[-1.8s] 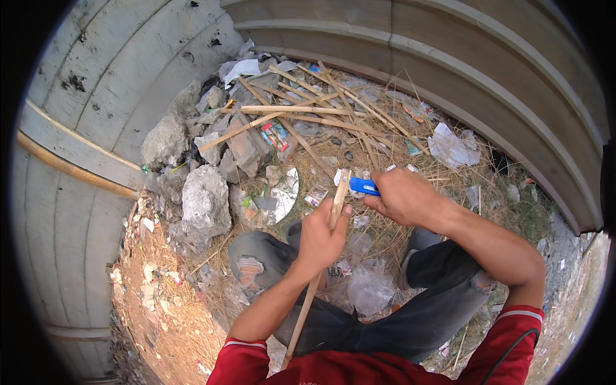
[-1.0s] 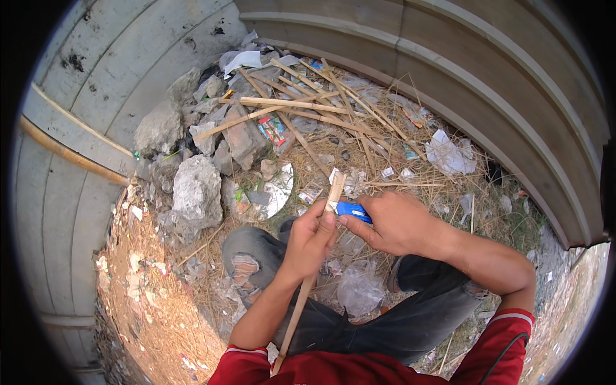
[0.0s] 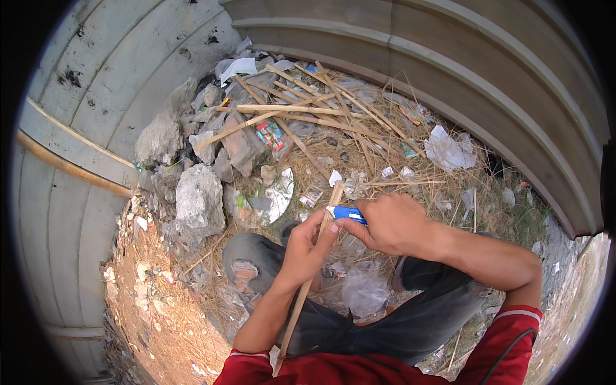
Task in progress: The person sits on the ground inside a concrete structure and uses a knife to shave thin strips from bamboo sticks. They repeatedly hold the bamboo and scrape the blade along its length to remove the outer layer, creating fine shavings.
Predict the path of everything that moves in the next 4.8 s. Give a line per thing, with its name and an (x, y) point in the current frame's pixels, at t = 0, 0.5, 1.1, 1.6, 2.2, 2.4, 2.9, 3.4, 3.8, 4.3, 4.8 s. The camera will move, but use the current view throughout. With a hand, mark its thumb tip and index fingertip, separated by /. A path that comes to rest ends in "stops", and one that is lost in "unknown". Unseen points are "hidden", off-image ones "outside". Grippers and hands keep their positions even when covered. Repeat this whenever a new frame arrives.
long flat bamboo strip: (307, 283) (304, 285) (307, 283) (316, 282) (317, 264) (318, 264) (321, 273) (341, 256) (247, 196) (270, 138) (265, 143)
blue utility knife: (352, 215) (358, 211) (386, 168) (360, 180) (381, 171) (372, 177) (374, 168) (416, 148) (450, 150) (440, 246) (440, 246)
left hand: (339, 227)/(341, 209) (333, 227)/(335, 206) (331, 232)/(341, 218) (334, 227)/(349, 216) (326, 223)/(339, 204) (328, 222)/(343, 206) (336, 227)/(346, 207) (353, 317)/(353, 291) (243, 195)/(246, 181) (334, 173)/(337, 168) (322, 183)/(323, 178)
right hand: (345, 225)/(367, 217) (348, 219)/(372, 219) (374, 169)/(395, 187) (343, 199)/(356, 198) (360, 185)/(373, 183) (352, 190)/(359, 188) (350, 183)/(359, 188) (388, 135)/(393, 150) (433, 153)/(441, 159) (465, 266)/(477, 263) (467, 296)/(476, 300)

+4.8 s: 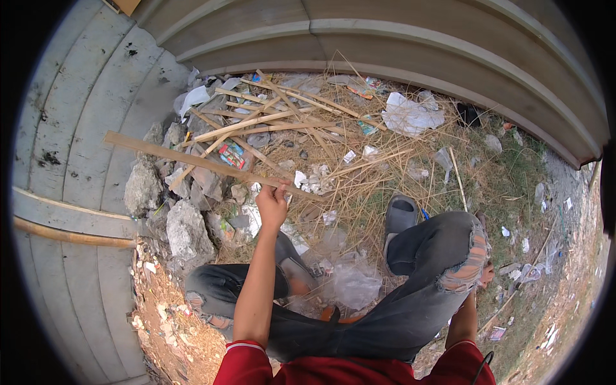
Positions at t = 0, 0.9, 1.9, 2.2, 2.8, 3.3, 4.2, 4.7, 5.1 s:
long flat bamboo strip: (217, 167) (233, 149) (242, 137) (229, 156) (228, 144) (223, 150) (225, 161) stops
long dark machete: hidden hidden (332, 186) (328, 197) (333, 180) (339, 190) (323, 194) (336, 196) (330, 236)
left hand: (280, 187)/(280, 182) (288, 181)/(289, 177) (290, 179)/(293, 173) (285, 183)/(285, 178) (290, 182)/(292, 178) (284, 183)/(285, 178) (282, 184)/(283, 181) stops
right hand: (479, 261)/(490, 264) (498, 258)/(494, 257) (354, 221)/(353, 245) (343, 233)/(344, 254) (338, 239)/(340, 251) (341, 248)/(346, 260) (332, 250)/(339, 259) (338, 248)/(342, 260) (330, 256)/(336, 268)

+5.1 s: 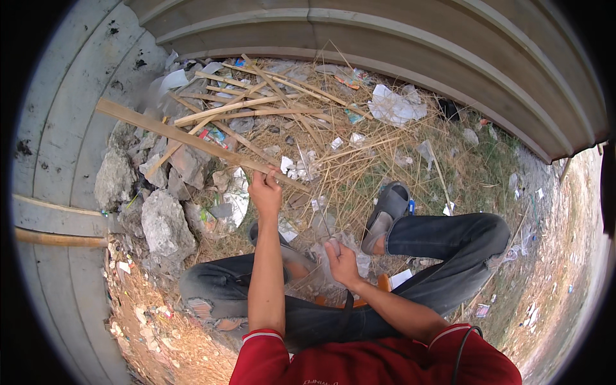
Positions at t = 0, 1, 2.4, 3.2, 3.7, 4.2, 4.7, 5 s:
long flat bamboo strip: (210, 147) (212, 145) (211, 147) (216, 147) (213, 150) (213, 146) (202, 145) (221, 119)
long dark machete: (323, 221) (326, 212) (325, 201) (324, 223) (322, 220) (321, 222) (313, 197) (307, 216)
left hand: (270, 172)/(271, 169) (277, 172)/(275, 171) (277, 173)/(275, 172) (278, 175)/(275, 173) (284, 184)/(281, 182) (279, 178)/(282, 174) (280, 178)/(278, 177) (262, 157)/(272, 167)

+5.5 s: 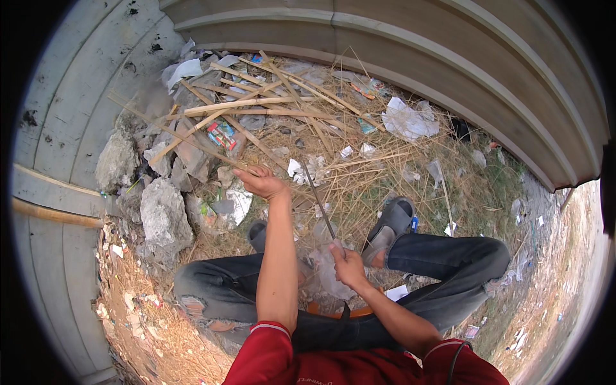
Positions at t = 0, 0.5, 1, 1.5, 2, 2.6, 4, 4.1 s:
long flat bamboo strip: (204, 148) (210, 142) (207, 129) (202, 143) (203, 143) (206, 171) (209, 150) (205, 150)
long dark machete: (321, 208) (319, 219) (332, 206) (324, 191) (327, 192) (328, 197) (319, 219) (316, 208)
left hand: (232, 171)/(258, 176) (239, 172)/(265, 175) (237, 162)/(264, 168) (226, 164)/(255, 171) (231, 168)/(259, 175) (221, 185)/(240, 176) (242, 156)/(255, 180) (241, 157)/(253, 182)

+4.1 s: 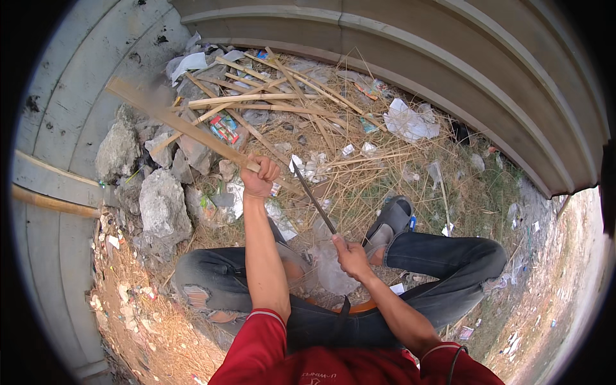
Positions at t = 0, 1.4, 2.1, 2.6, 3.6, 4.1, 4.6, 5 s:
long flat bamboo strip: (212, 142) (194, 182) (198, 188) (193, 196) (257, 131) (193, 156) (229, 128) (232, 124)
long dark machete: (318, 206) (313, 240) (354, 180) (335, 179) (349, 175) (329, 183) (314, 172) (299, 160)
left hand: (247, 151)/(257, 177) (211, 178)/(231, 194) (197, 177)/(221, 202) (179, 178)/(204, 209) (250, 160)/(303, 165) (85, 115)/(126, 113) (190, 98)/(217, 104) (194, 93)/(217, 102)
right hand: (335, 237)/(340, 258) (319, 258)/(325, 269) (337, 232)/(350, 226) (332, 234)/(341, 226) (331, 236)/(343, 238) (326, 240)/(333, 232) (329, 231)/(329, 242) (320, 257)/(319, 267)

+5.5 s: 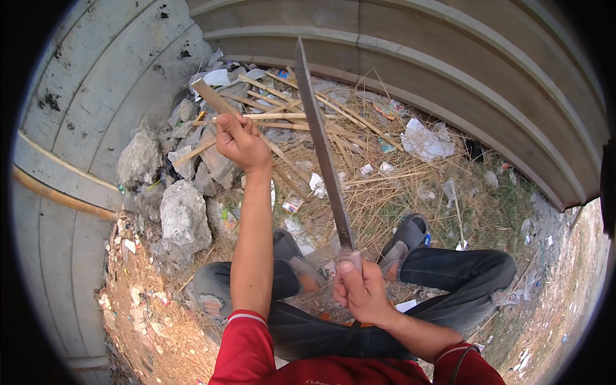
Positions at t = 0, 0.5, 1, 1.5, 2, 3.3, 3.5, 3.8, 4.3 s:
long flat bamboo strip: (255, 133) (224, 155) (230, 156) (234, 150) (247, 151) (237, 138) (231, 142) (232, 142) (247, 135)
long dark machete: (326, 168) (325, 190) (376, 124) (408, 106) (389, 109) (353, 117) (295, 192) (362, 111) (418, 98)
left hand: (218, 117)/(241, 124) (163, 114)/(186, 113) (167, 102)/(192, 112) (178, 91)/(202, 102) (194, 85)/(218, 99) (182, 107)/(222, 110) (181, 134)/(219, 136) (182, 142)/(220, 141) (193, 135)/(231, 129)
right hand: (349, 260)/(344, 277) (351, 259)/(351, 280) (383, 222)/(362, 247) (400, 215)/(375, 235) (366, 223)/(354, 243) (362, 225)/(356, 244) (326, 248)/(330, 268) (363, 217)/(349, 236) (355, 239)/(349, 248)

